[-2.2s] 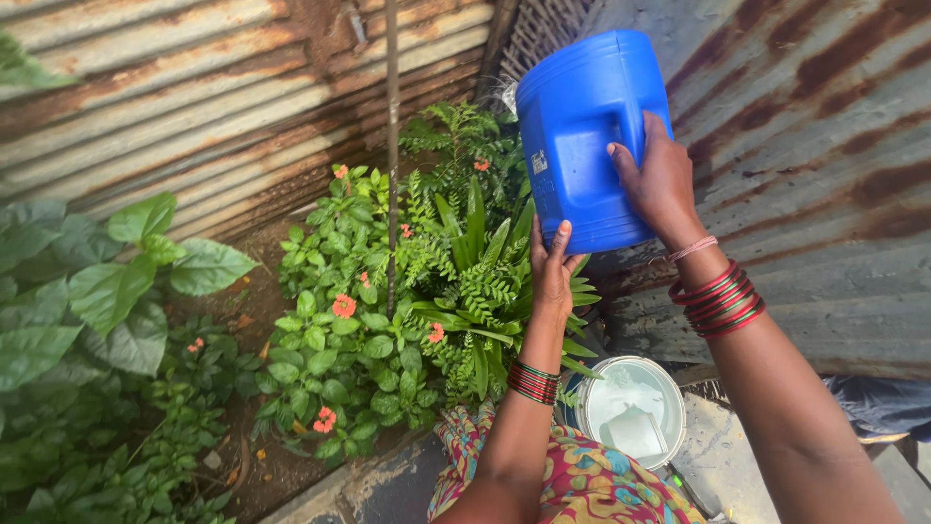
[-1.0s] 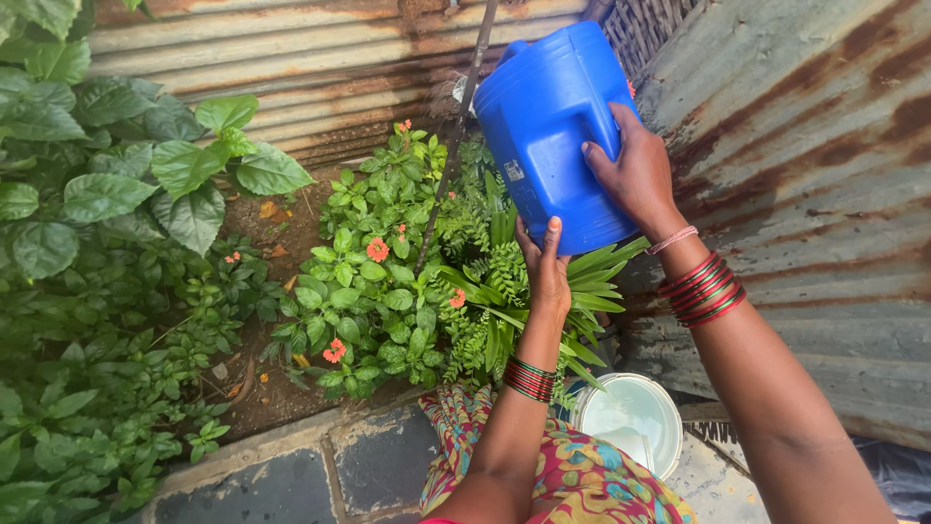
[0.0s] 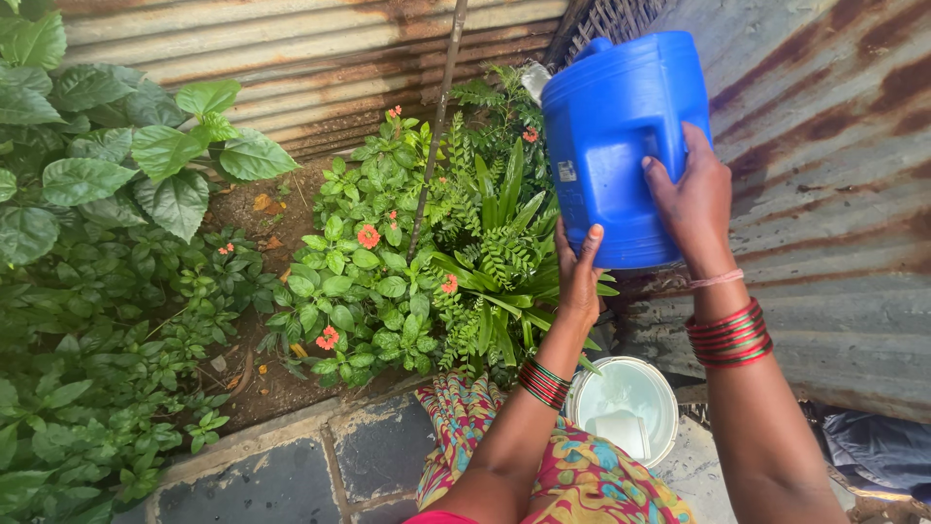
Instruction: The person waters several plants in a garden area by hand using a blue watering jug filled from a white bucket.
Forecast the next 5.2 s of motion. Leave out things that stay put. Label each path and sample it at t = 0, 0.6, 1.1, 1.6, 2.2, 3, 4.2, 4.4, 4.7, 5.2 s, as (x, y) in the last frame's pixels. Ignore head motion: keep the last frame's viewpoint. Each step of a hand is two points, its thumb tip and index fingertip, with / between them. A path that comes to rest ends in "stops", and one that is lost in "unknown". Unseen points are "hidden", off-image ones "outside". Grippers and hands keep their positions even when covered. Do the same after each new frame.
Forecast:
blue plastic watering jug: (627, 148) (679, 197) (656, 216) (631, 241) (575, 266) (571, 295) (647, 343) (673, 353) (695, 366) (711, 382)
left hand: (597, 230)/(564, 211) (627, 272)/(599, 249) (608, 292)/(584, 263) (583, 322)/(557, 283) (545, 358)/(521, 318) (545, 398)/(526, 346) (624, 443)/(577, 377) (635, 447)/(591, 377) (647, 458)/(607, 384) (659, 471)/(616, 396)
right hand: (647, 160)/(674, 125) (691, 212)/(726, 179) (671, 237)/(702, 205) (648, 264)/(677, 229) (593, 290)/(621, 256) (588, 327)/(623, 289) (675, 386)/(709, 349) (695, 391)/(739, 361) (711, 398)/(760, 373) (727, 416)/(777, 393)

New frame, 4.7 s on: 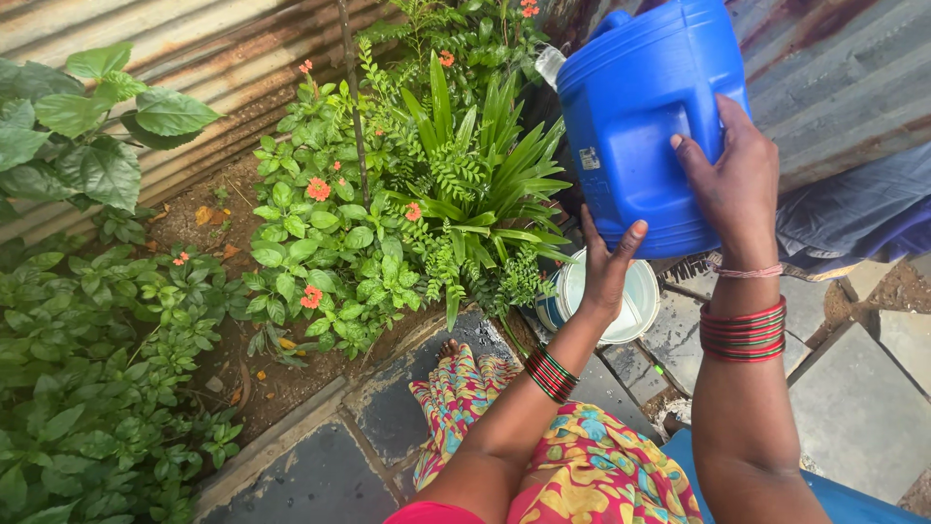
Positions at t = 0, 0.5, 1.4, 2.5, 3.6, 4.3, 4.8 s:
blue plastic watering jug: (655, 125) (674, 135) (562, 112) (383, 91) (360, 56) (351, 58) (336, 61)
left hand: (640, 228)/(590, 201) (654, 234)/(601, 209) (568, 214)/(514, 185) (402, 191)/(381, 174) (352, 153)/(354, 148) (348, 150)/(343, 151) (331, 146)/(326, 148)
right hand: (675, 139)/(710, 94) (696, 151)/(732, 110) (591, 114)/(609, 63) (405, 97)/(409, 52) (380, 67)/(393, 19) (367, 68)/(378, 21) (353, 72)/(364, 26)

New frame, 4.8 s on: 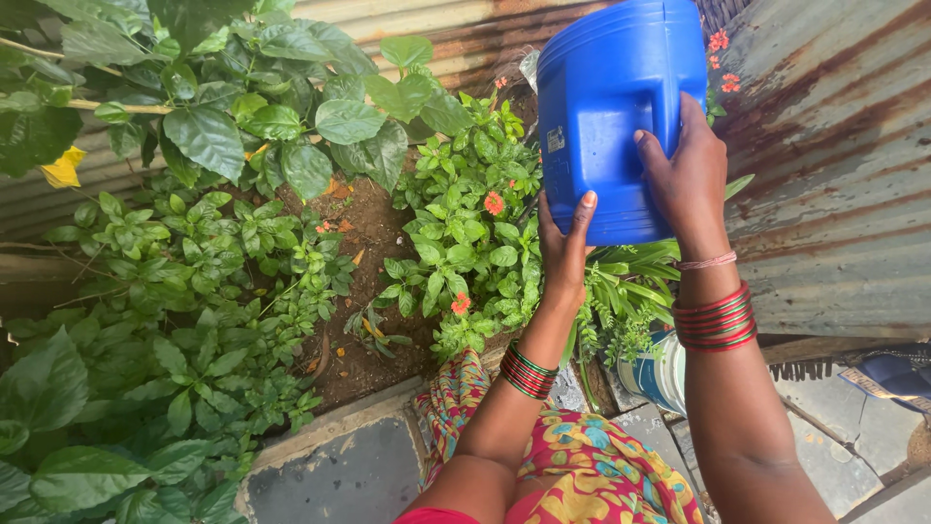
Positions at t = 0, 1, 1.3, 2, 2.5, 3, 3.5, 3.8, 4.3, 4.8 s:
blue plastic watering jug: (623, 119) (592, 128) (591, 136) (639, 166) (691, 183) (714, 186) (690, 165) (689, 153) (682, 147) (665, 141)
left hand: (589, 197)/(548, 186) (598, 214)/(543, 213) (611, 226)/(556, 224) (668, 265)/(605, 259) (703, 284)/(637, 264) (720, 285)/(648, 262) (678, 258)/(612, 240) (652, 239)/(600, 224) (642, 232)/(601, 215) (650, 233)/(593, 214)
right hand: (642, 137)/(671, 98) (625, 128)/(651, 82) (623, 142)/(654, 87) (666, 173)/(685, 126) (718, 191)/(749, 143) (744, 192)/(777, 145) (713, 171)/(755, 119) (701, 161)/(745, 113) (693, 157)/(734, 111) (691, 141)/(729, 96)

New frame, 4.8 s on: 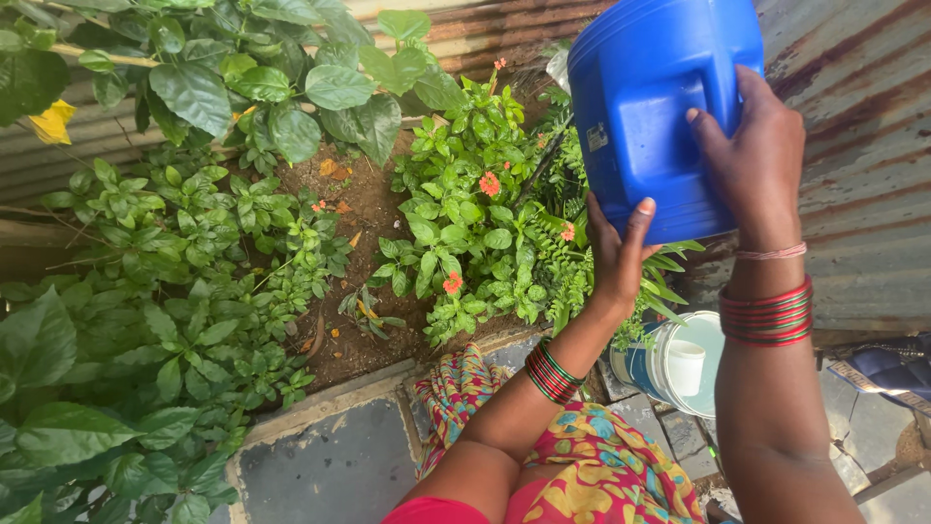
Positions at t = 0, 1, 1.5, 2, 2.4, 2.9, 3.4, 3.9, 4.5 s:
blue plastic watering jug: (666, 114) (631, 141) (632, 166) (629, 178) (637, 188) (675, 206) (667, 209) (569, 206) (511, 209)
left hand: (647, 205)/(591, 190) (633, 226)/(589, 215) (644, 240)/(608, 227) (647, 247)/(608, 234) (661, 254)/(623, 239) (694, 269)/(654, 253) (682, 274)/(645, 258) (595, 262)/(593, 250) (547, 266)/(528, 253)
right hand: (692, 113)/(733, 68) (663, 142)/(678, 92) (656, 174)/(657, 124) (650, 192)/(643, 143) (657, 202)/(644, 155) (691, 217)/(685, 169) (678, 223)/(674, 173) (572, 225)/(558, 180) (514, 224)/(502, 179)

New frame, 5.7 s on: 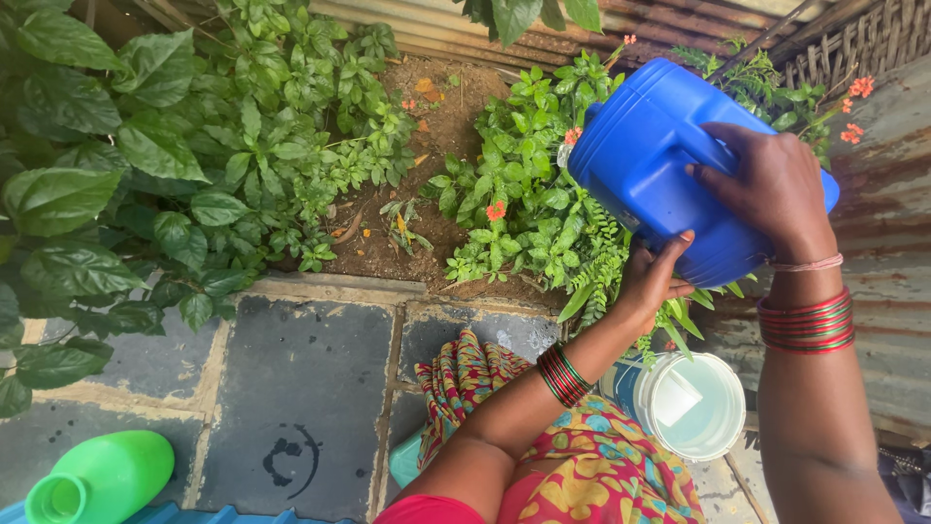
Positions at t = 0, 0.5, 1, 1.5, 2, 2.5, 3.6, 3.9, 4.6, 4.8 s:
blue plastic watering jug: (692, 170) (672, 165) (653, 203) (714, 242) (776, 275) (784, 283) (719, 229) (691, 220) (742, 279) (773, 302)
left hand: (688, 236)/(661, 230) (668, 250)/(636, 227) (618, 285)/(593, 252) (633, 289)/(608, 247) (665, 198)/(653, 193) (682, 204)/(673, 183) (605, 169)/(617, 156) (574, 171)/(582, 155) (621, 228)/(636, 213) (652, 240)/(666, 226)
right hand: (697, 175)/(713, 128) (681, 170)/(700, 124) (664, 201)/(683, 162) (724, 241)/(745, 205) (796, 281)/(824, 248) (830, 304)/(858, 271) (759, 251)/(774, 207) (727, 241)/(738, 193) (780, 300)/(793, 259) (813, 322)/(829, 284)

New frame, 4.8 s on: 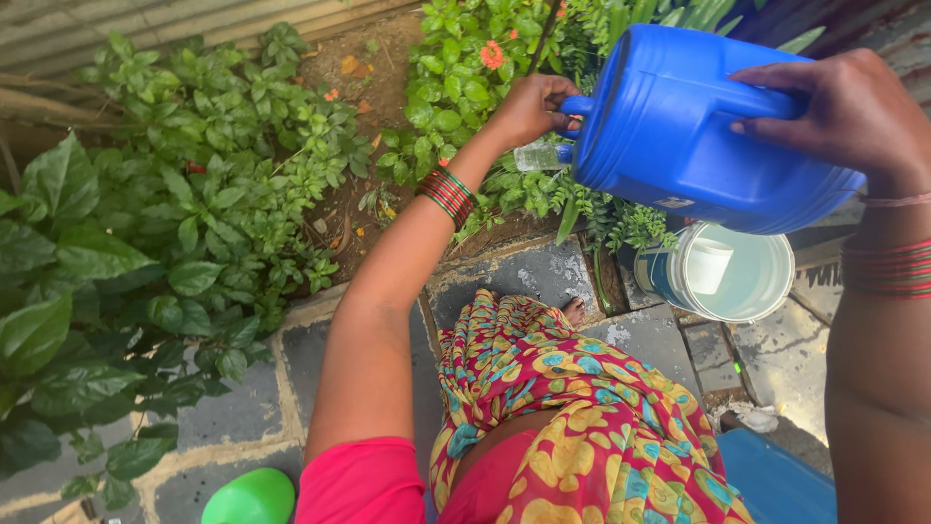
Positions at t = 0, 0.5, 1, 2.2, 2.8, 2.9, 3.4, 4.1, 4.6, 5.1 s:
blue plastic watering jug: (708, 128) (804, 154) (861, 180) outside outside outside outside outside outside (901, 155)
left hand: (574, 126)/(581, 103) (657, 132)/(668, 104) (707, 144)/(720, 122) (805, 209)/(825, 186) (833, 229)/(854, 207) (827, 232)/(849, 208) (829, 232)/(852, 217) (828, 207)/(853, 191) (770, 148)/(790, 126) (728, 106)/(743, 79)
right hand: (743, 131)/(745, 82) (850, 158)/(858, 107) (914, 189)/outside outside outside outside outside outside outside outside

